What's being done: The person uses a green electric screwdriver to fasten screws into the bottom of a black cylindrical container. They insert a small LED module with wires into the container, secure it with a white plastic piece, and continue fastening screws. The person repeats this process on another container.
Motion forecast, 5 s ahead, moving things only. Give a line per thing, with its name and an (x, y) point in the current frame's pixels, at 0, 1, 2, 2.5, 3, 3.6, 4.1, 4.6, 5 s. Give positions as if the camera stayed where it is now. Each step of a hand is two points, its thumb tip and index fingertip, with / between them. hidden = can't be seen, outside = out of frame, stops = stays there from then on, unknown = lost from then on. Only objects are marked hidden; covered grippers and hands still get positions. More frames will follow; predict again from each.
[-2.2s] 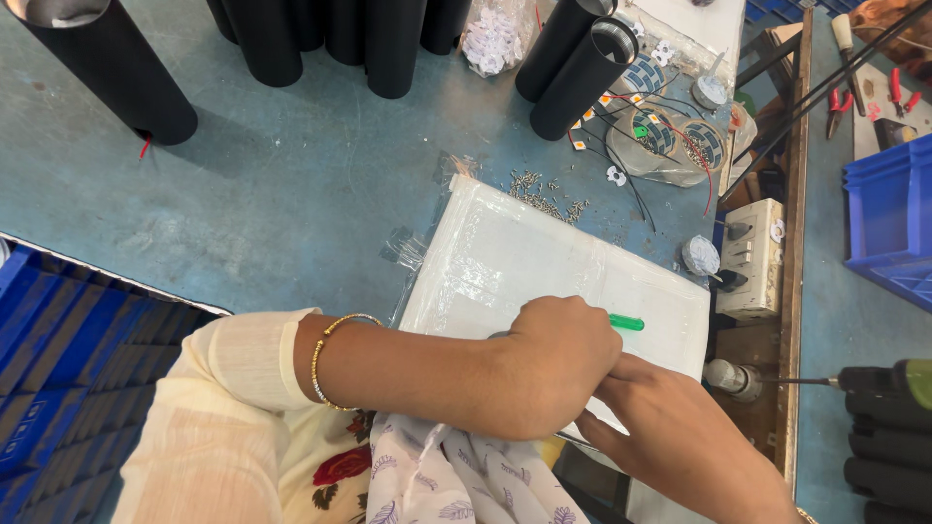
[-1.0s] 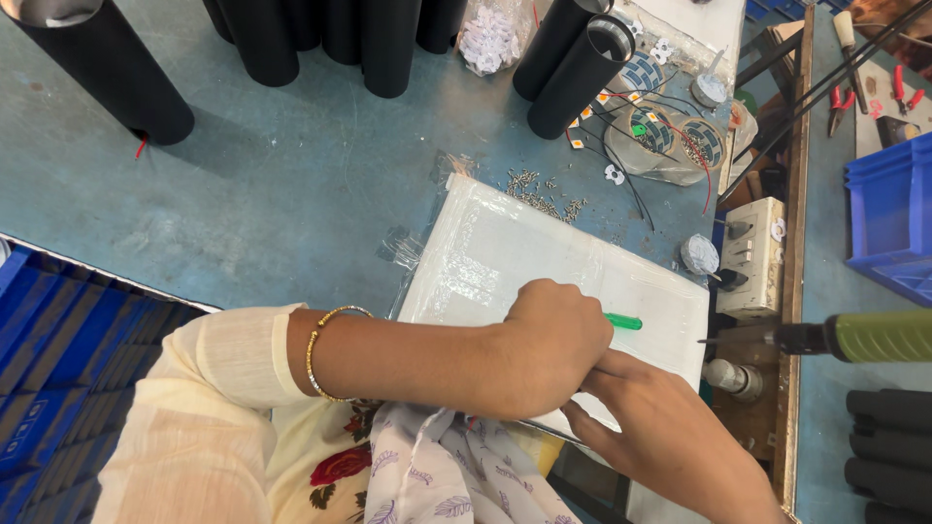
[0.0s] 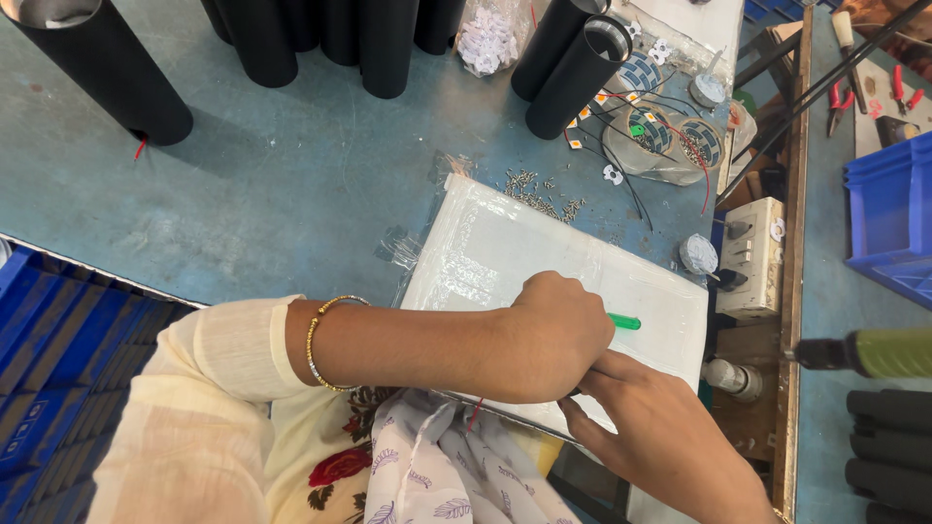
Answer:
black cylindrical container: hidden hidden (562, 360) (554, 364) (550, 379) (551, 378) (546, 382) (529, 359) (533, 366)
small LED module with wires: hidden hidden (550, 362) (553, 362) hidden hidden hidden hidden (579, 368)
left hand: (553, 379)/(557, 355) (542, 379)/(552, 360) (506, 381)/(533, 361) (523, 390)/(539, 362) (554, 372)/(570, 351) (556, 363)/(574, 356) (559, 369)/(573, 361) (551, 367)/(552, 356) (528, 426)/(572, 348)
right hand: (572, 417)/(572, 383) (568, 417)/(566, 377) (600, 398)/(606, 356) (502, 392)/(521, 346) (497, 394)/(521, 343) (500, 389)/(531, 329) (501, 393)/(518, 342) (510, 395)/(545, 322) (508, 395)/(528, 340)

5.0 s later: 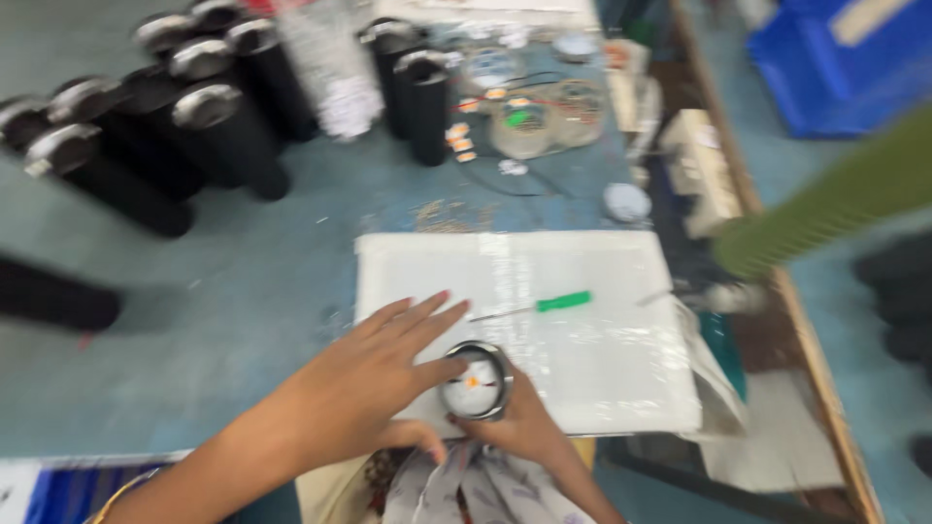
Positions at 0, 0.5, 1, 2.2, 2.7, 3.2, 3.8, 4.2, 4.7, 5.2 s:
black cylindrical container: (473, 384) (487, 382) (490, 377) (499, 365) (505, 372) (484, 383) (498, 385) (492, 391) stops
white plastic LED holder piece: (513, 167) (513, 167) (513, 167) hidden (494, 255) (491, 318) (488, 384) (471, 388) (478, 391) (481, 389)
small LED module with wires: (472, 383) (474, 383) (488, 376) (495, 369) (498, 374) (494, 378) (490, 383) (473, 387) hidden hidden
left hand: (439, 459)/(460, 366) (440, 452)/(455, 391) (463, 456)/(477, 334) (480, 429)/(476, 339) (483, 431)/(478, 337) (485, 439)/(479, 344) (489, 439)/(475, 340) (464, 445)/(453, 371) (461, 449)/(447, 397) (463, 449)/(450, 394)
right hand: (457, 423)/(462, 361) (457, 421)/(461, 372) (461, 423)/(464, 352) (504, 166)/(513, 164) (504, 270)/(478, 245) (496, 404)/(473, 394) (475, 434)/(483, 348) (455, 432)/(469, 353) (456, 444)/(478, 358) (457, 445)/(481, 356)

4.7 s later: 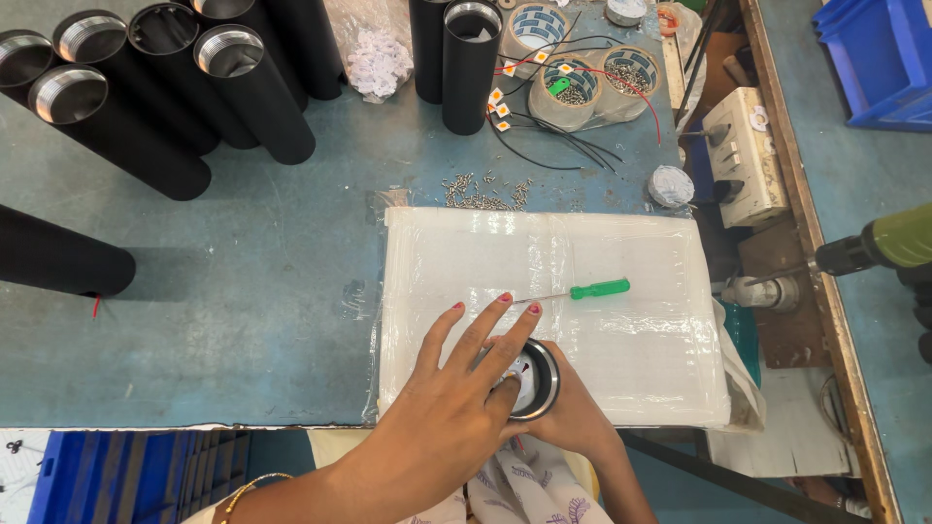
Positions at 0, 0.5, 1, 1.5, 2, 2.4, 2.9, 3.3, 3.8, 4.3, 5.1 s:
black cylindrical container: (523, 380) (527, 379) (529, 378) (530, 375) (529, 378) (531, 376) (541, 368) (547, 363) (513, 355) stops
green electric screwdriver: (896, 240) (896, 240) (896, 240) (896, 240) (896, 240) (896, 240) (896, 240) (875, 119) (613, 39) (674, 30) (629, 17)
white plastic LED holder piece: (520, 383) (523, 380) (525, 378) (525, 376) (524, 380) (526, 379) (532, 375) (532, 367) (517, 356) stops
left hand: (510, 447)/(496, 393) (512, 448)/(499, 390) (516, 446)/(502, 389) (515, 444)/(500, 388) (513, 442)/(499, 391) (523, 439)/(499, 392) (527, 436)/(504, 394) (540, 458)/(513, 404) (385, 239)/(394, 226) (470, 211)/(471, 196) (458, 200)/(458, 183)
right hand: (492, 431)/(514, 344) (494, 434)/(518, 342) (495, 435)/(517, 341) (496, 430)/(519, 340) (495, 432)/(515, 341) (526, 403)/(526, 329) (807, 246)/(816, 216) (783, 100)/(784, 111) (524, 75)/(543, 71) (574, 55)/(586, 60) (535, 46)/(543, 55)

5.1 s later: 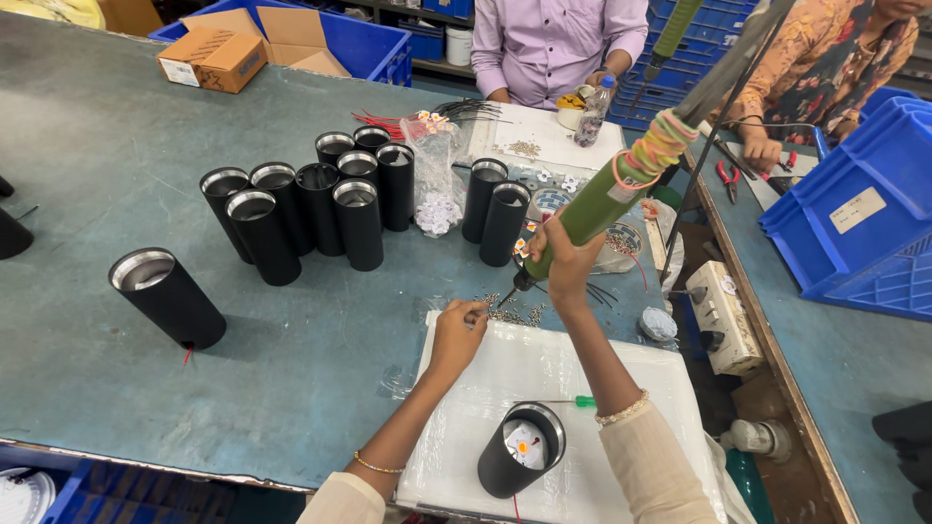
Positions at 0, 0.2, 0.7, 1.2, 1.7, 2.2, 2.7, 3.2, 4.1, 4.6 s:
green electric screwdriver: (597, 207) (597, 212) (612, 216) (626, 206) (607, 206) (670, 207) (689, 209) (713, 204) (701, 226) (739, 223)
left hand: (484, 318)/(485, 305) (479, 312)/(482, 301) (480, 315)/(482, 303) (499, 323)/(496, 306) (495, 317)/(494, 311) (503, 319)/(503, 315) (490, 304)/(497, 315) (494, 319)/(500, 319) (535, 332)/(536, 321) (497, 303)/(488, 273)
right hand: (548, 217)/(552, 222) (546, 221)/(555, 224) (561, 229)/(569, 232) (571, 219)/(579, 219) (556, 214)/(553, 219) (601, 223)/(601, 246) (616, 218)/(610, 240) (636, 217)/(630, 228) (639, 239)/(635, 237) (666, 243)/(668, 237)

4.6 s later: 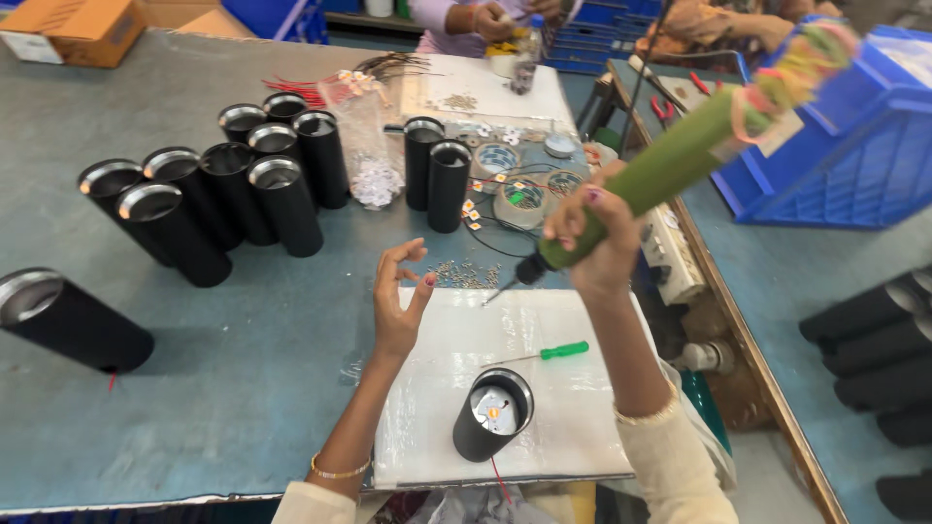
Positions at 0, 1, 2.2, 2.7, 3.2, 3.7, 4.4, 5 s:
green electric screwdriver: (663, 167) (704, 327) (672, 276) (646, 248) (717, 231) (812, 305) (584, 171) (600, 179)
left hand: (434, 276)/(421, 245) (494, 499)/(464, 445) (496, 478)/(471, 450) (497, 473)/(474, 447) (500, 467)/(486, 433) (421, 268)/(423, 263) (435, 277)/(431, 276) (476, 297)/(478, 279)
right hand: (594, 194)/(597, 187) (736, 322)/(702, 304) (600, 313)/(596, 314) (551, 306)/(557, 299) (656, 279)/(638, 279) (752, 325)/(725, 321) (543, 192)/(542, 207) (558, 198)/(556, 212)

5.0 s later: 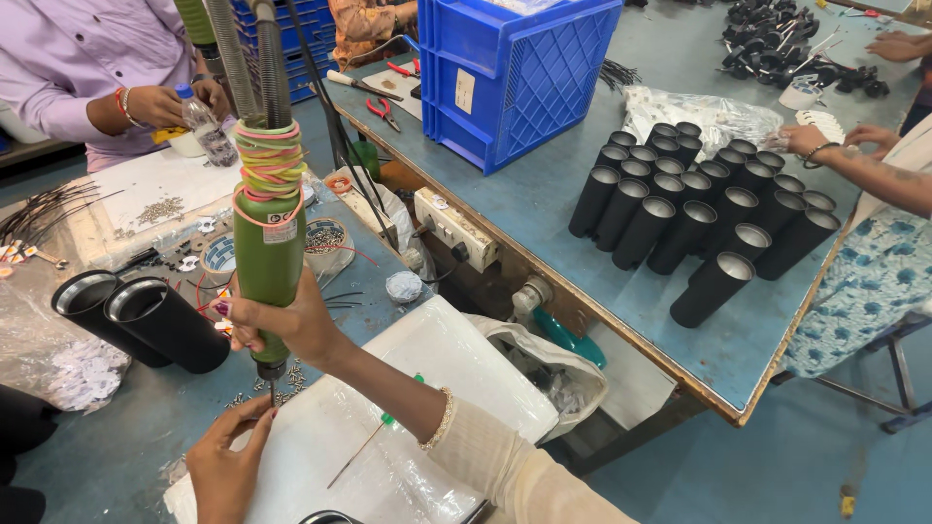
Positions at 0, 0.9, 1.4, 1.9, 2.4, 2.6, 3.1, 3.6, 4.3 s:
black cylindrical container: (331, 518) (331, 518) (331, 518) (331, 518) (331, 518) (331, 518) (331, 518) outside outside
green electric screwdriver: (269, 259) (274, 253) (273, 251) (279, 245) (256, 254) (263, 259) (356, 240) (489, 398) (416, 438)
left hand: (272, 415)/(263, 395) (272, 420)/(256, 386) (276, 421)/(263, 390) (283, 422)/(273, 394) (298, 417)/(291, 390) (302, 419)/(296, 395) outside/(231, 490) outside outside
right hand: (231, 307)/(247, 316) (236, 308)/(250, 314) (234, 310)/(253, 315) (244, 309)/(261, 316) (310, 246)/(238, 311) (307, 263)/(234, 304) (416, 249)/(327, 314) (524, 346)/(541, 376) (438, 389)/(434, 415)

